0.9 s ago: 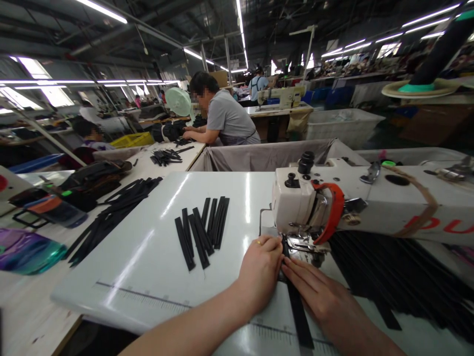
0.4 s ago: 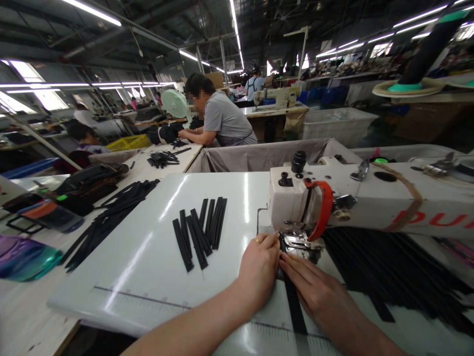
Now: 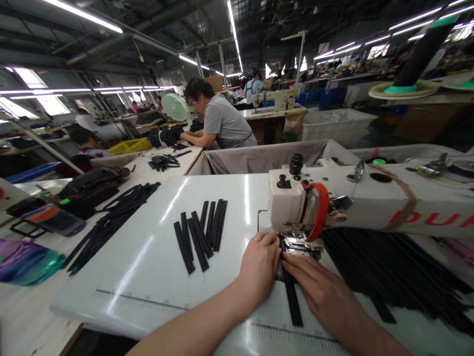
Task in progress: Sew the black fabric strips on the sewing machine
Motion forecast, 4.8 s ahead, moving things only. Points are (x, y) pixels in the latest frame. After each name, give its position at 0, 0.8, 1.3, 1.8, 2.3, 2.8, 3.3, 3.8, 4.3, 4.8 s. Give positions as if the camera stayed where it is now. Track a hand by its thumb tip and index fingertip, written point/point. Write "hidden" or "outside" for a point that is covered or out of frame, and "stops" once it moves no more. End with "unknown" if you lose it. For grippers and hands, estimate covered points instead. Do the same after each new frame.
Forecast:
black fabric strip: (290, 287) (281, 248) (282, 246) (282, 244) (278, 258) (274, 272) (289, 280) (289, 277) (288, 264) (286, 250)
left hand: (282, 247)/(284, 254) (281, 250)/(286, 252) (282, 249)/(285, 253) (282, 246)/(283, 253) (272, 228)/(277, 225) (267, 249)/(269, 244) (283, 260)/(288, 257) (284, 258)/(286, 259) (281, 250)/(286, 252) (281, 251)/(286, 251)
right hand: (306, 275)/(282, 264) (304, 269)/(285, 259) (304, 267)/(285, 255) (303, 267)/(285, 253) (305, 268)/(287, 256) (296, 281)/(283, 266) (296, 287)/(286, 278) (299, 281)/(287, 276) (301, 283)/(287, 278) (298, 271)/(286, 265)

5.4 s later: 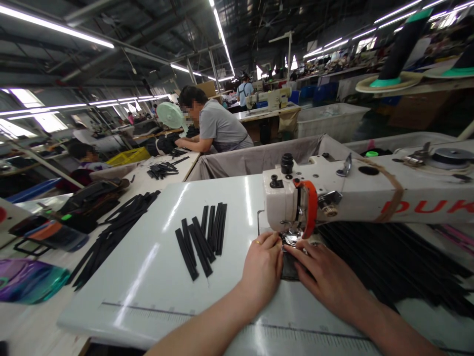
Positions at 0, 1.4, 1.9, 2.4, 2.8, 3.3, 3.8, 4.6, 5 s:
black fabric strip: (283, 240) hidden (225, 227) stops
black fabric strip: hidden hidden hidden (301, 296) (295, 300) (296, 296) (290, 284) (290, 276) (289, 270)
left hand: (283, 250)/(288, 251) (270, 240)/(280, 238) (252, 249)/(254, 246) (282, 261)/(284, 243) (281, 257)/(282, 257) (279, 253)/(284, 248) (279, 247)/(284, 246) (282, 248)/(285, 251) (283, 247)/(287, 252)
right hand: (298, 263)/(287, 248) (352, 264)/(347, 255) unknown

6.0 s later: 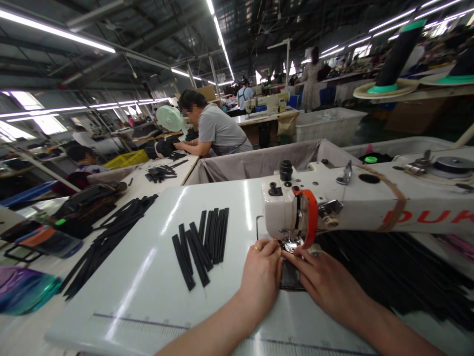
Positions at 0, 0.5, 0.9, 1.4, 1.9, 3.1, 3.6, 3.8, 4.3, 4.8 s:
black fabric strip: (283, 249) (283, 248) (282, 248) (283, 247) (285, 250) (287, 297) (290, 297) (291, 298) (294, 291) (288, 267)
right hand: (305, 265)/(284, 254) (304, 267)/(284, 253) (305, 267)/(285, 254) (302, 268)/(285, 255) (305, 269)/(285, 257) (294, 293)/(281, 277) (299, 288)/(285, 275) (298, 282)/(285, 275) (301, 280)/(287, 278) (301, 287)/(293, 292)

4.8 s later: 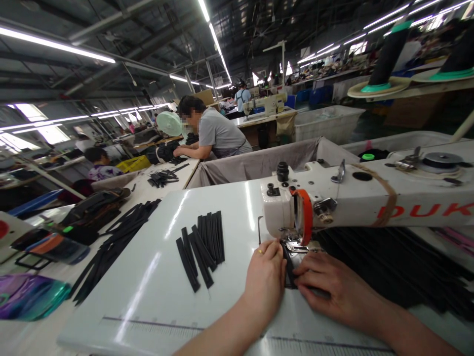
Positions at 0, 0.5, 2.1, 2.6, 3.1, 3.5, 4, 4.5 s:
black fabric strip: (289, 265) (285, 250) (224, 247) stops
black fabric strip: hidden hidden (312, 280) (306, 295) (285, 299) (295, 286) (288, 298) (292, 288)
left hand: (283, 259)/(290, 259) (285, 262)/(288, 266) (314, 300)/(305, 270) (270, 249)/(270, 257) (278, 252)/(274, 268) (270, 243)/(267, 253) (270, 253)/(271, 245) (283, 260)/(287, 257)
right hand: (303, 284)/(295, 290) (298, 270)/(284, 260) unknown

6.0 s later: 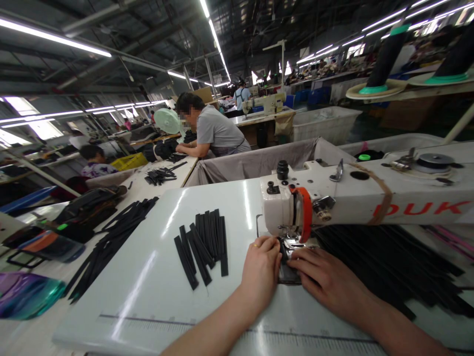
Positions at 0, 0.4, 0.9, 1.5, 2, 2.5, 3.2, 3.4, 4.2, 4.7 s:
black fabric strip: (284, 253) (282, 245) (282, 245) (283, 244) (283, 245) (287, 264) (295, 299) (295, 298) (292, 284) (286, 262)
right hand: (302, 270)/(287, 265) (300, 263)/(285, 253) (300, 263)/(286, 253) (299, 264)/(286, 253) (299, 264)/(286, 253) (302, 265)/(288, 254) (296, 275)/(285, 263) (295, 274)/(285, 263) (301, 271)/(285, 263) (302, 280)/(294, 284)

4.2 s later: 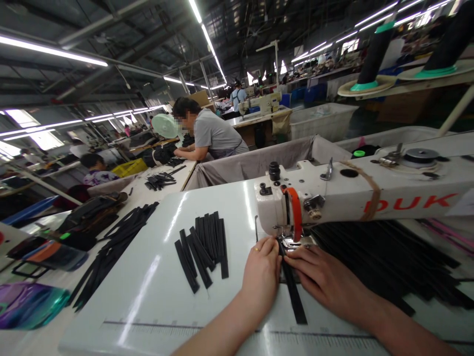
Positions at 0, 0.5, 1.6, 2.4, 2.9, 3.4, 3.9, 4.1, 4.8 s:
black fabric strip: (291, 283) (285, 261) (282, 247) (229, 243) stops
black fabric strip: hidden hidden hidden (296, 293) (305, 300) (292, 298) (295, 300) stops
left hand: (279, 254)/(287, 254) (281, 259)/(287, 254) (280, 258)/(285, 249) (291, 269)/(297, 264) (280, 257)/(279, 246) (279, 254)/(283, 253) (280, 257)/(285, 257) (280, 258)/(285, 258) (281, 258)/(285, 262)
right hand: (299, 270)/(283, 262) (300, 278)/(292, 283) (298, 262)/(286, 255) (319, 313)/(294, 302) (304, 285)/(283, 278) (306, 281)/(284, 272) (306, 285)/(285, 275) (306, 285)/(285, 276) (301, 284)/(283, 275)

